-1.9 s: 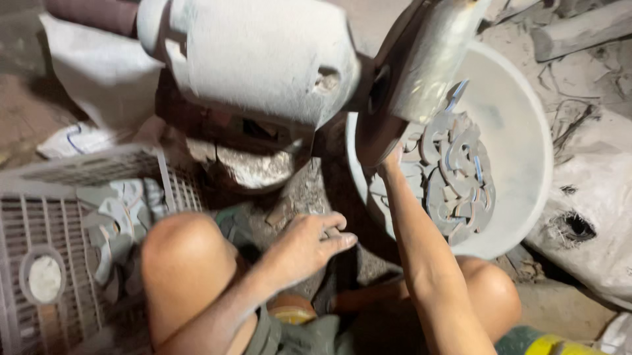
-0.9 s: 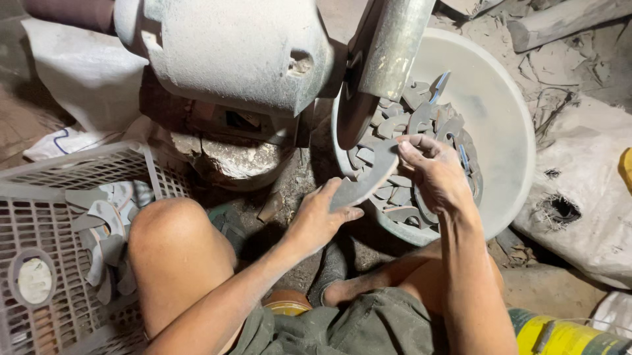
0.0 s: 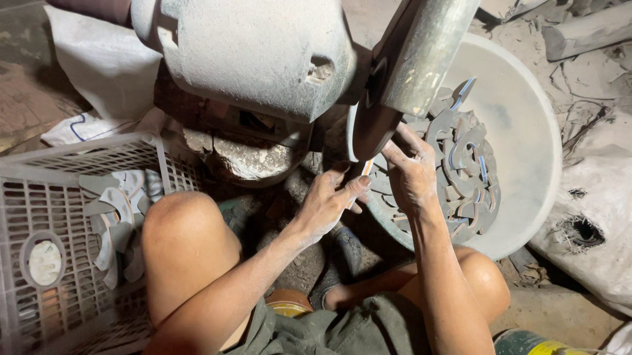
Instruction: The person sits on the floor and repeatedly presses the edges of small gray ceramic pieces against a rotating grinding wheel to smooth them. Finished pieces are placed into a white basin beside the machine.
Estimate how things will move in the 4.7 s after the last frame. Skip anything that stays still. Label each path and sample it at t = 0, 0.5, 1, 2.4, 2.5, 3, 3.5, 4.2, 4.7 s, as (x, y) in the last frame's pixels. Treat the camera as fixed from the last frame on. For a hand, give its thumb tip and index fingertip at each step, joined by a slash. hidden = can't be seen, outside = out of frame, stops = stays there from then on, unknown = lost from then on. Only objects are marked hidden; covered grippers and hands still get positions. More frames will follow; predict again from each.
curved gray ceramic piece: (366, 165) (363, 167) (360, 181) (366, 165) (365, 167) (359, 204) (383, 202) (374, 164) (373, 166)
left hand: (368, 179)/(369, 180) (366, 173)/(370, 176) (357, 204)/(342, 181) (369, 174)/(371, 182) (371, 176)/(369, 187) (348, 254)/(332, 218) (355, 217)/(367, 222) (379, 196)/(377, 184) (379, 189)/(379, 182)
right hand: (381, 143)/(379, 117) (378, 139)/(376, 116) (369, 163)/(372, 142) (384, 141)/(382, 127) (379, 141)/(379, 126) (366, 220)/(372, 184) (402, 192)/(410, 165) (379, 155)/(394, 121) (376, 148)/(388, 116)

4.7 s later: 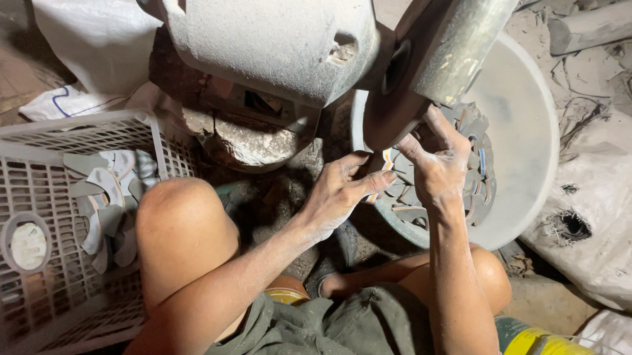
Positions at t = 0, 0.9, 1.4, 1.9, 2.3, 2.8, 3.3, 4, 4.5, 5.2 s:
curved gray ceramic piece: (385, 156) (360, 193) (386, 158) (362, 173) (367, 175) (369, 163) (366, 186) hidden hidden hidden
left hand: (391, 180)/(388, 172) (364, 244)/(350, 228) (387, 198)/(383, 176) (367, 215)/(362, 212) (371, 222)/(361, 211) (369, 197)/(348, 178) (358, 236)/(345, 216) (303, 310)/(347, 289) (355, 240)/(348, 220) (372, 235)/(369, 195)
right hand: (391, 137)/(403, 104) (380, 202)/(379, 184) (407, 148)/(424, 109) (372, 172)/(381, 147) (390, 173)/(392, 148) (384, 144)/(386, 125) (403, 190)/(406, 163) (390, 165)/(412, 161) (397, 178)/(414, 169) (431, 180)/(403, 157)

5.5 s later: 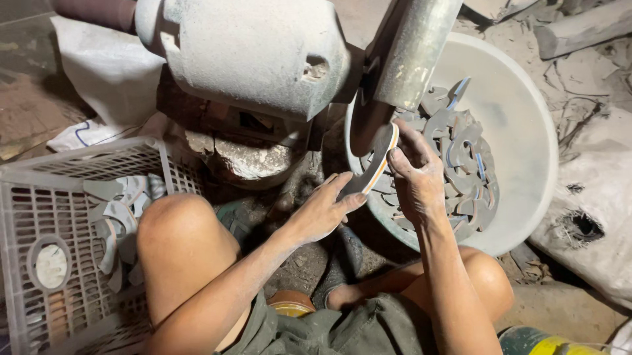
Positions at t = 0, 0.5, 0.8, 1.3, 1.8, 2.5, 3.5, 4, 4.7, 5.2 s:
curved gray ceramic piece: (376, 166) (365, 169) (362, 167) (359, 166) (359, 176) (372, 184) (372, 210) (384, 189) (372, 160) (365, 161)
left hand: (361, 196)/(347, 174) (373, 192)/(367, 177) (366, 180)/(362, 184) (363, 173)/(362, 186) (358, 197)/(341, 180) (370, 216)/(351, 195) (355, 233)/(340, 201) (353, 195)/(373, 205) (378, 197)/(374, 176) (368, 184)/(372, 175)
right hand: (389, 156)/(393, 126) (383, 146)/(382, 121) (378, 143)/(375, 121) (376, 137)/(373, 121) (368, 158)/(368, 138) (383, 182)/(385, 149) (394, 205)/(396, 181) (407, 175)/(409, 154) (381, 155)/(389, 131) (371, 144)/(378, 115)

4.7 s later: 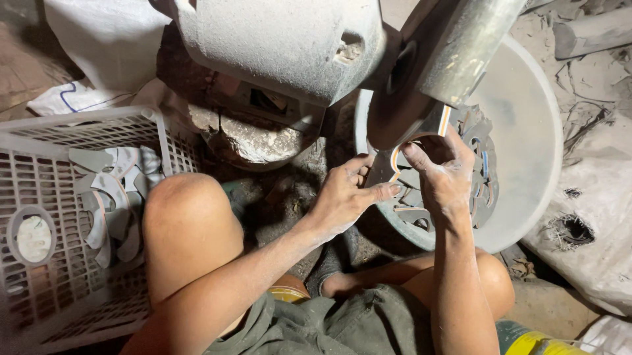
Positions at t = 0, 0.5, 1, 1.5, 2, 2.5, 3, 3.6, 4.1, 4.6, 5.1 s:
curved gray ceramic piece: (392, 153) (387, 158) (382, 162) (361, 192) (382, 165) (368, 171) (373, 179) (388, 157) (382, 159) (369, 169) (364, 185)
left hand: (396, 192)/(391, 169) (390, 179)/(390, 168) (384, 186)/(380, 173) (362, 247)/(356, 229) (382, 211)/(375, 198) (362, 217)/(353, 197) (366, 232)/(351, 209) (386, 188)/(383, 169) (385, 179)/(384, 170) (365, 211)/(350, 184) (358, 245)/(344, 220)
right hand: (404, 149)/(414, 123) (396, 137)/(405, 106) (387, 144)/(393, 122) (372, 205)/(374, 192) (397, 163)/(399, 141) (377, 166)/(382, 148) (398, 195)/(403, 168) (403, 143)/(418, 110) (395, 134)/(409, 103) (376, 169)/(385, 141) (382, 208)/(390, 176)

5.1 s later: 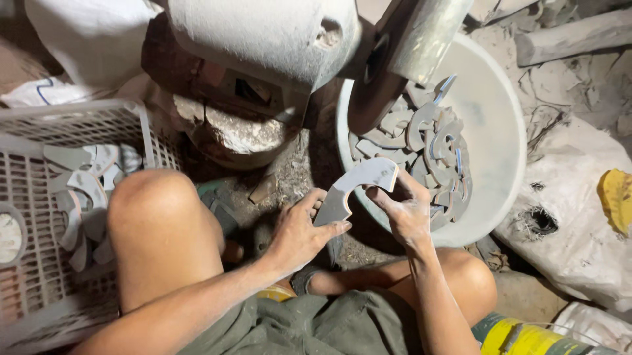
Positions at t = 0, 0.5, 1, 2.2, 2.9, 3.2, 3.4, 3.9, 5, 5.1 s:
curved gray ceramic piece: (353, 178) (177, 120) hidden (121, 172) stops
curved gray ceramic piece: hidden hidden hidden (392, 172) (378, 155) (377, 137) (366, 142) (358, 140) (357, 157) (356, 165)
left hand: (347, 228)/(333, 206) (263, 181)/(263, 88) (128, 101)/(159, 103) (371, 207)/(366, 190) (374, 197)/(361, 165) (370, 174)/(361, 151) (368, 166)/(356, 157) (368, 152)/(358, 167) (359, 185)/(335, 166) (353, 206)/(330, 182)
right hand: (370, 192)/(376, 162) (414, 151)/(415, 142) (393, 176)/(395, 166) (411, 158)/(408, 136) (384, 156)/(386, 131) (393, 128)/(394, 99) (388, 121)/(390, 91) (379, 112)/(378, 94) (366, 142)/(369, 121) (364, 163)/(368, 137)

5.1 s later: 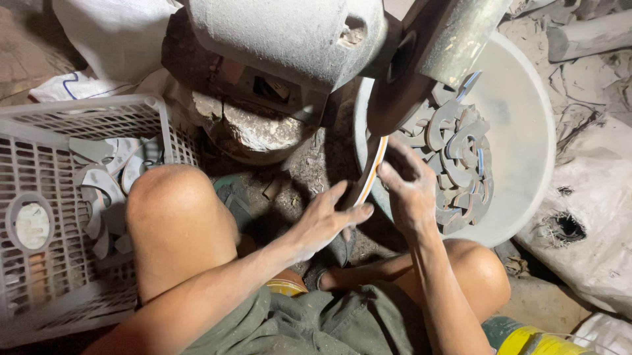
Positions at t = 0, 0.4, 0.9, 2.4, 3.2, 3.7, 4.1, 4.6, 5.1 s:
curved gray ceramic piece: (371, 171) (382, 187) (377, 144) (378, 162) (380, 165) (376, 162) (394, 181) (406, 159) (397, 138)
left hand: (368, 213)/(343, 186) (377, 224)/(360, 199) (384, 156)/(378, 160) (373, 194)/(354, 165) (383, 188)/(359, 167) (372, 203)/(348, 179) (372, 197)/(360, 174) (380, 177)/(390, 182) (392, 178)/(389, 169)
right hand: (381, 170)/(385, 142) (406, 187)/(405, 149) (398, 118)/(397, 99) (394, 160)/(399, 128) (396, 148)/(397, 125) (388, 166)/(389, 138) (414, 175)/(420, 147) (430, 146)/(435, 116) (407, 134)/(420, 104)

